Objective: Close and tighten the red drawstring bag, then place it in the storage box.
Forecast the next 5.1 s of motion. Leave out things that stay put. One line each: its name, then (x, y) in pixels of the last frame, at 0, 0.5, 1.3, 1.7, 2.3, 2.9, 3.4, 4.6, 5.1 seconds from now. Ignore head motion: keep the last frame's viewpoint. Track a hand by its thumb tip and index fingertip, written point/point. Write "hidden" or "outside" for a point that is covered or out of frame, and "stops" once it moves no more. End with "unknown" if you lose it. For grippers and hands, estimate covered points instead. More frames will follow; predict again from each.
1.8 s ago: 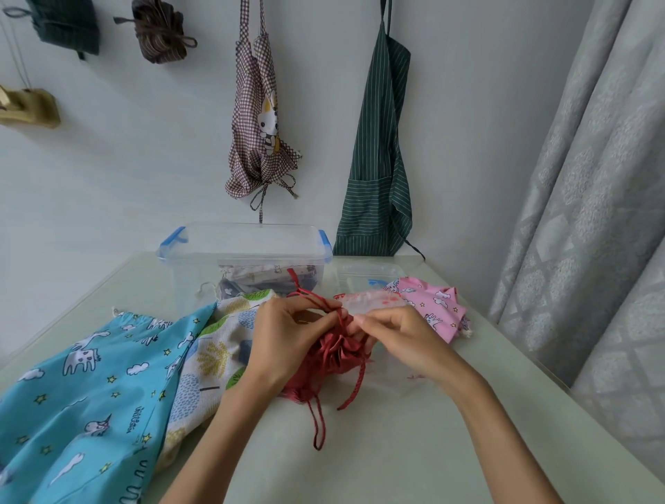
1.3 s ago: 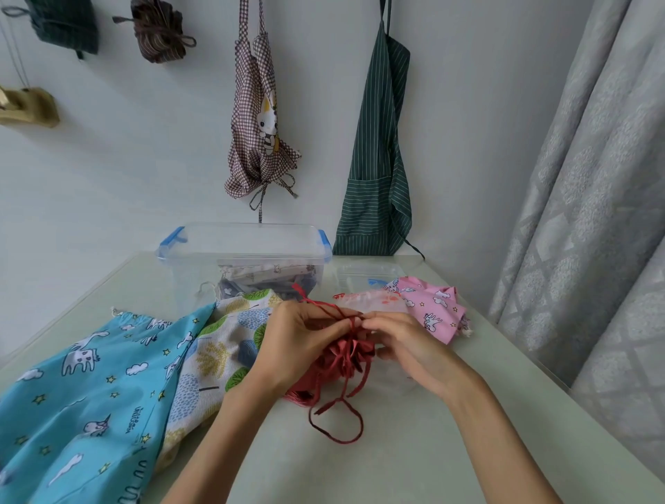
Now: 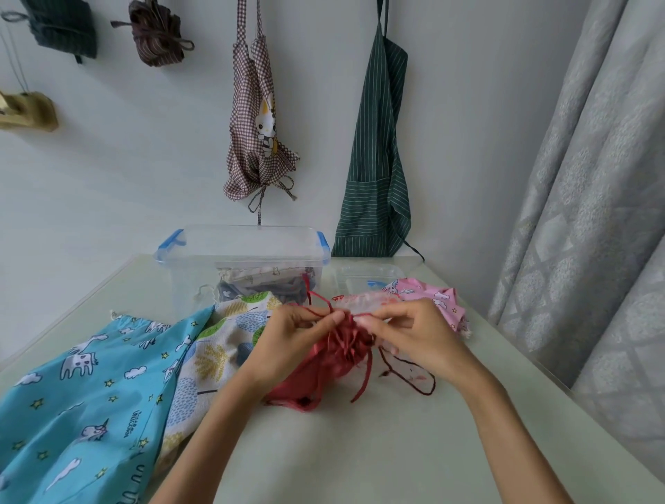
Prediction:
red satin drawstring bag: (322, 362) (338, 361) (337, 348) (343, 348) (351, 379) (351, 372) (332, 365) (324, 372) (341, 359)
left hand: (343, 315)/(349, 329) (313, 303)/(325, 327) (317, 306)/(331, 310) (328, 304)/(348, 313) (375, 389)/(366, 413) (364, 348)/(374, 381) (346, 338)/(351, 354) (338, 333)/(336, 327) (345, 308)/(339, 305)
right hand: (358, 321)/(353, 325) (363, 343)/(363, 352) (355, 366)/(356, 373) (350, 383)/(349, 387) (378, 303)/(403, 341) (374, 355)/(350, 339) (376, 341)/(382, 346) (349, 337)/(343, 341) (347, 313)/(338, 327)

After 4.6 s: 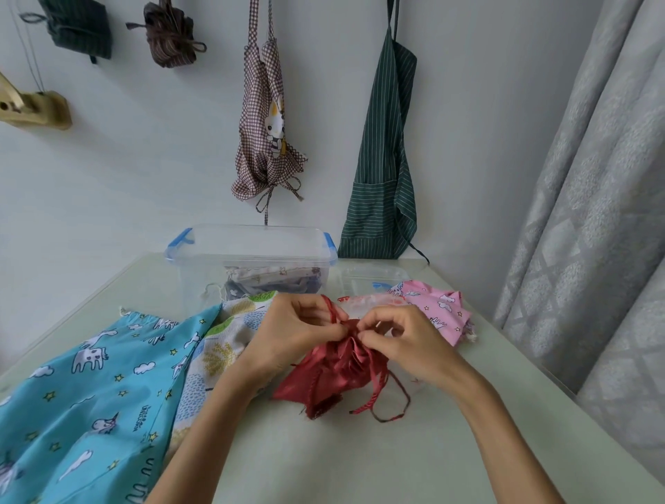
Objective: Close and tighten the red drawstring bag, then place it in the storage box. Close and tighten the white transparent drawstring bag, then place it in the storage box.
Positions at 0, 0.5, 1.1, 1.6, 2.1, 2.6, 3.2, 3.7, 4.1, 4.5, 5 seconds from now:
red satin drawstring bag: (332, 371) (350, 358) (359, 326) (363, 354) (348, 408) (364, 377) (281, 218) (275, 250) stops
translucent white drawstring bag with red cord: (372, 307) (372, 307) (372, 307) (372, 307) (372, 307) (372, 307) (372, 307) (372, 307) (372, 307) (381, 351) (394, 464)
left hand: (345, 333)/(344, 327) (353, 308)/(347, 306) (329, 291)/(329, 301) (344, 306)/(344, 311) (311, 371)/(300, 360) (334, 373)/(339, 357) (254, 217)/(256, 202) (265, 249)/(244, 262) (257, 284)/(270, 279) (354, 384)/(348, 383) (346, 383)/(333, 394)
right hand: (356, 337)/(350, 341) (355, 313)/(345, 328) (395, 295)/(392, 300) (394, 297)/(419, 338) (375, 406)/(364, 368) (389, 397)/(374, 366) (299, 235)/(302, 213) (292, 244)/(297, 268) (364, 314)/(353, 309) (384, 412)/(379, 388) (399, 378)/(403, 383)

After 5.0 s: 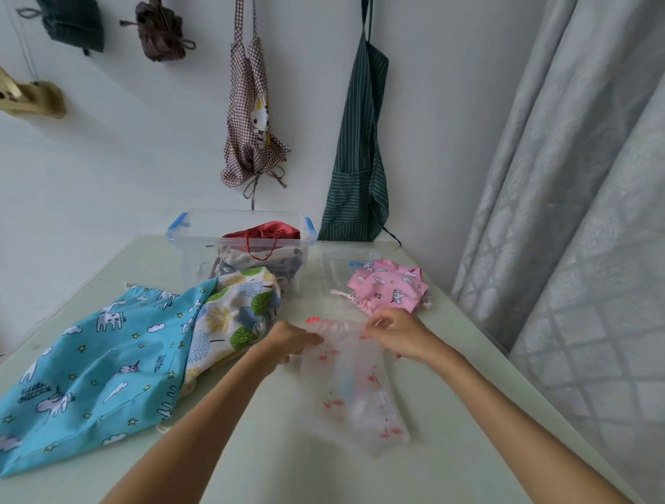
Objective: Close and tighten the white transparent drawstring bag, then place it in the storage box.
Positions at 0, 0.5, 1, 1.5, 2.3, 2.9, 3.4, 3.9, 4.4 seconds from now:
translucent white drawstring bag with red cord: (350, 382) (338, 265) (337, 345) (341, 352) (345, 356) (345, 356) (351, 351) (356, 350) (350, 352)
left hand: (320, 338)/(310, 345) (327, 229)/(335, 222) (304, 384)/(317, 367) (313, 391)/(305, 389) (251, 371)/(254, 370) (299, 392)/(287, 369) (305, 381)/(300, 376) (313, 381)/(292, 392) (262, 371)/(256, 372)
right hand: (360, 331)/(364, 335) (370, 246)/(381, 234) (370, 396)/(378, 391) (374, 382)/(379, 375) (441, 385)/(442, 390) (391, 392)/(390, 380) (407, 366)/(409, 369) (412, 361)/(415, 367) (419, 382)/(415, 385)

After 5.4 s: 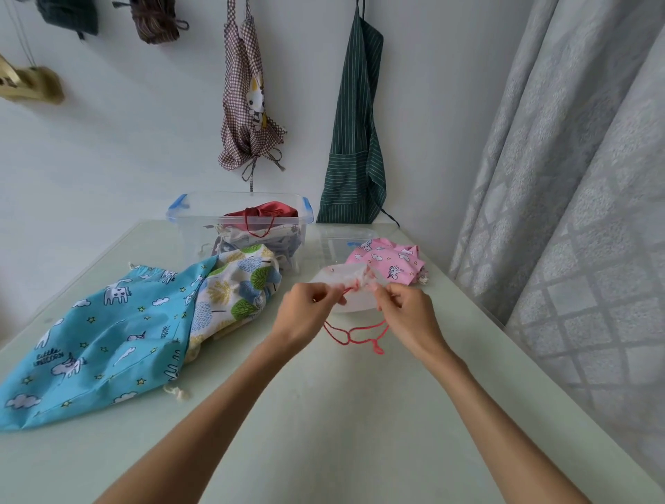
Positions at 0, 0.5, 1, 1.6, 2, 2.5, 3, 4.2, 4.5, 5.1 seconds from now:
translucent white drawstring bag with red cord: (348, 288) (339, 302) (339, 311) (340, 315) (336, 306) (329, 217) (329, 276) (319, 286) (326, 285) (315, 284)
left hand: (342, 283)/(347, 303) (325, 312)/(307, 321) (322, 234)/(335, 238) (300, 247)/(308, 229) (351, 218)/(348, 221) (330, 168)/(328, 172) (308, 209)/(322, 214) (329, 279)/(340, 284) (345, 276)/(355, 287) (316, 249)/(326, 265)
right hand: (374, 285)/(387, 313) (370, 308)/(392, 330) (336, 280)/(345, 269) (342, 216)/(335, 223) (347, 190)/(337, 200) (324, 139)/(314, 145) (332, 211)/(329, 222) (329, 254)/(349, 279) (323, 220)/(320, 244) (318, 256)/(312, 256)

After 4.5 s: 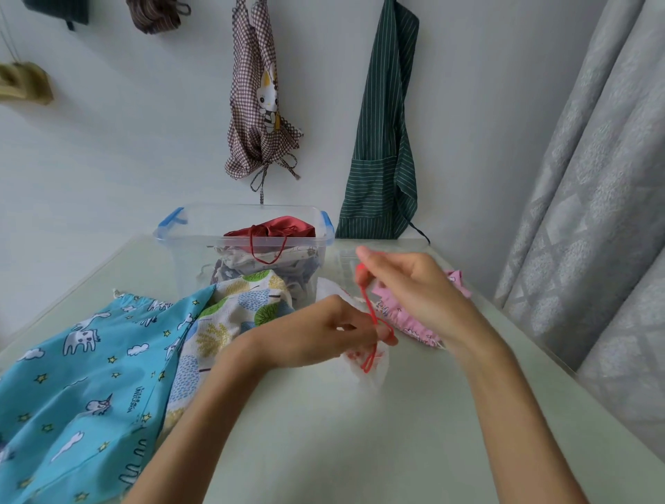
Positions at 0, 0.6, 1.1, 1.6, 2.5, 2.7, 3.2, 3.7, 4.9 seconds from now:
translucent white drawstring bag with red cord: (359, 343) (342, 339) (338, 324) (338, 330) (341, 332) (344, 332) (347, 312) (335, 316) (327, 321)
left hand: (385, 329)/(398, 343) (344, 288)/(359, 315) (336, 281)/(345, 290) (333, 297)/(339, 286) (338, 272)/(338, 261) (347, 276)/(346, 268) (324, 255)/(330, 246) (293, 232)/(316, 232) (295, 231)/(317, 253)
right hand: (356, 249)/(350, 283) (344, 295)/(336, 296) (363, 257)/(378, 292) (330, 305)/(322, 296) (345, 276)/(339, 276) (360, 268)/(358, 277) (411, 234)/(422, 263) (403, 236)/(407, 257) (325, 281)/(325, 282)

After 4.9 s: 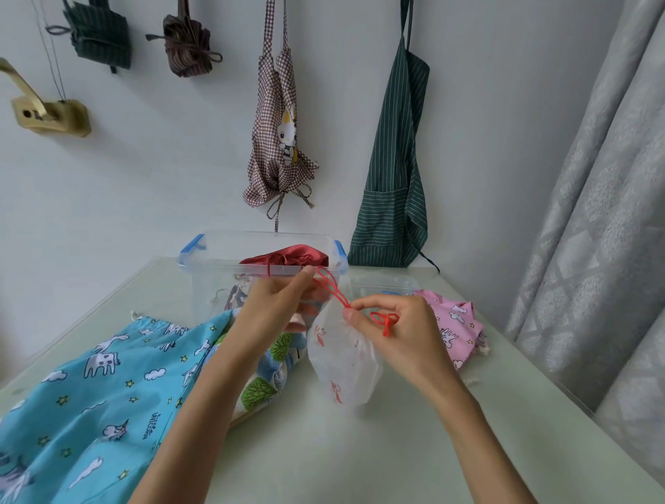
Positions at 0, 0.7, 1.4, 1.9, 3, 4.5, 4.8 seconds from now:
translucent white drawstring bag with red cord: (344, 353) (339, 353) (314, 365) (345, 401) (335, 371) stops
left hand: (315, 264)/(335, 285) (327, 277)/(336, 289) (337, 302)/(346, 309) (401, 391)/(406, 407) (359, 307)/(375, 327) (367, 315)/(370, 313) (364, 323)/(369, 313)
right hand: (343, 313)/(343, 314) (346, 304)/(337, 294) (370, 322)/(363, 301) (361, 291)/(355, 268) (383, 320)/(374, 303) (371, 324)/(369, 326) (374, 305)/(360, 311)

